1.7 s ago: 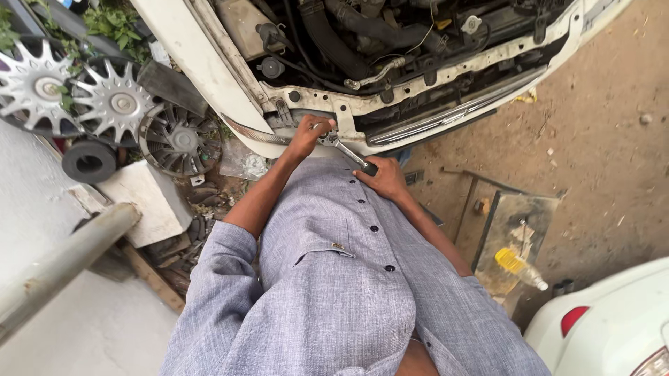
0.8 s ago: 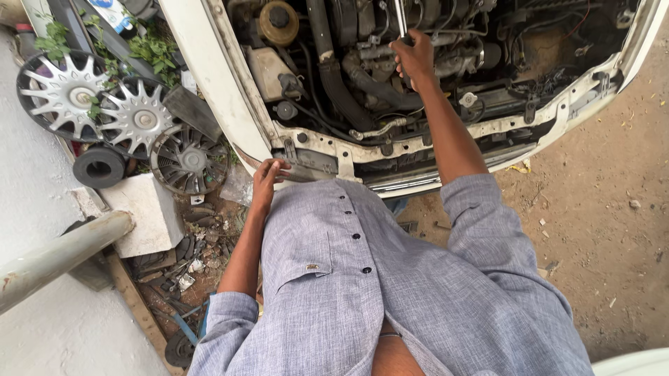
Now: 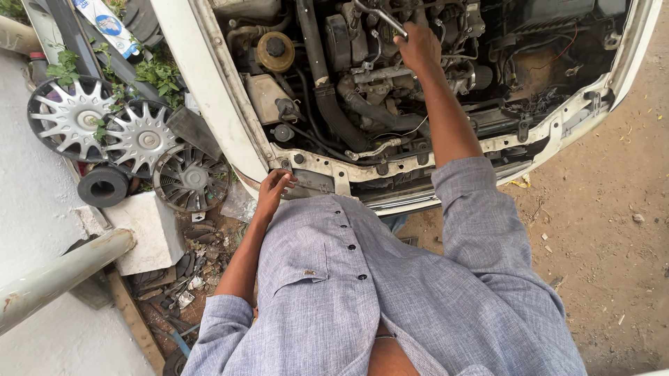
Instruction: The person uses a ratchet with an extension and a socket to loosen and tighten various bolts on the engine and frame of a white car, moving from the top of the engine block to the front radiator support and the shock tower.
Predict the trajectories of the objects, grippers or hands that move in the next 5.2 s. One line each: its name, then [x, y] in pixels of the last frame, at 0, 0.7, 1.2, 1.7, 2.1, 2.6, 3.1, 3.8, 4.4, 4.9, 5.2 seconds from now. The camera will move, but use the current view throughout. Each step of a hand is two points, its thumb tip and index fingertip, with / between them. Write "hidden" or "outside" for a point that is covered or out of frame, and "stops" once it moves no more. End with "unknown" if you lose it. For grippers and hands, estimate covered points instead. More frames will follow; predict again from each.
chrome ratchet with black grip, extension and socket: [389, 20] [367, 84] [336, 198] [330, 213] [334, 224] [339, 228] [337, 232] [351, 250] [363, 212] [372, 184] [369, 153]
left hand: [287, 176]/[291, 174] [287, 173]/[290, 171] [281, 173]/[292, 174] [287, 176]/[288, 185] [283, 172]/[288, 177] [292, 170]/[295, 175] [278, 184]/[280, 190] [316, 186]/[316, 190] [327, 178]/[329, 178] [349, 175]/[350, 161] [355, 137]/[352, 130]
right hand: [397, 38]/[406, 36] [363, 113]/[368, 109] [339, 228]/[343, 208] [341, 239]/[341, 222] [346, 238]/[348, 231] [347, 239]/[351, 233] [336, 244]/[341, 238] [343, 259]/[348, 261] [367, 225]/[371, 219] [380, 189]/[383, 183] [376, 155]/[381, 149]

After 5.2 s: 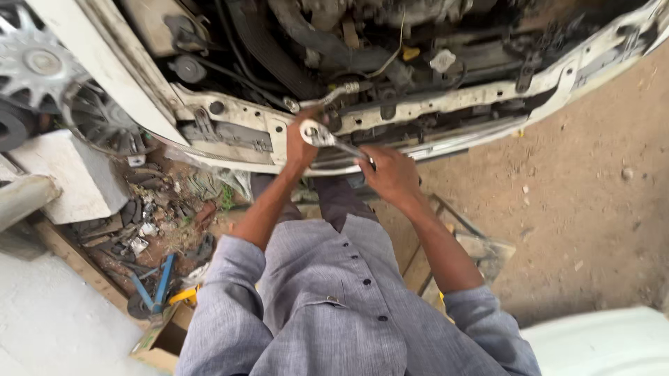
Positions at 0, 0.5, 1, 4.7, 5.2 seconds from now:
chrome ratchet with black grip, extension and socket: [345, 147] [315, 100] [294, 30] outside outside
left hand: [326, 119]/[322, 107] [310, 47]/[305, 44] outside unknown
right hand: [355, 160]/[361, 148] [332, 114]/[334, 99] [306, 39]/[308, 22] outside [292, 4]/outside

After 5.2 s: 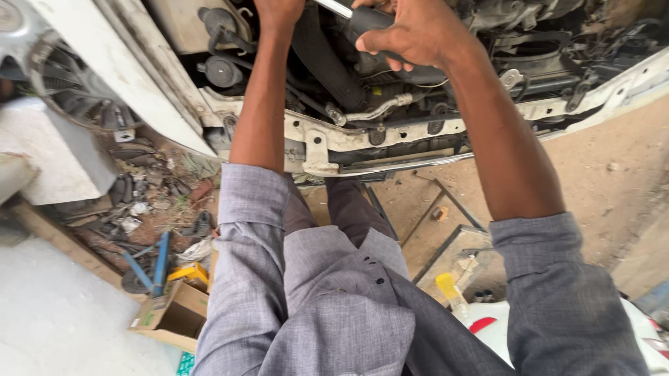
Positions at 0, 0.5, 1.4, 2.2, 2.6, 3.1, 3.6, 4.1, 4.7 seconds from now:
chrome ratchet with black grip, extension and socket: [341, 9] [332, 29] [391, 264] [383, 267] [385, 281] [420, 273] [520, 260] [523, 248] [542, 246]
right hand: [365, 47]/[360, 8] [355, 62]/[350, 24] [410, 289]/[404, 269] [399, 285]/[401, 272] [400, 297]/[403, 284] [437, 290]/[440, 275] [530, 266]/[533, 253] [530, 252]/[531, 241] [620, 263]/[630, 256]

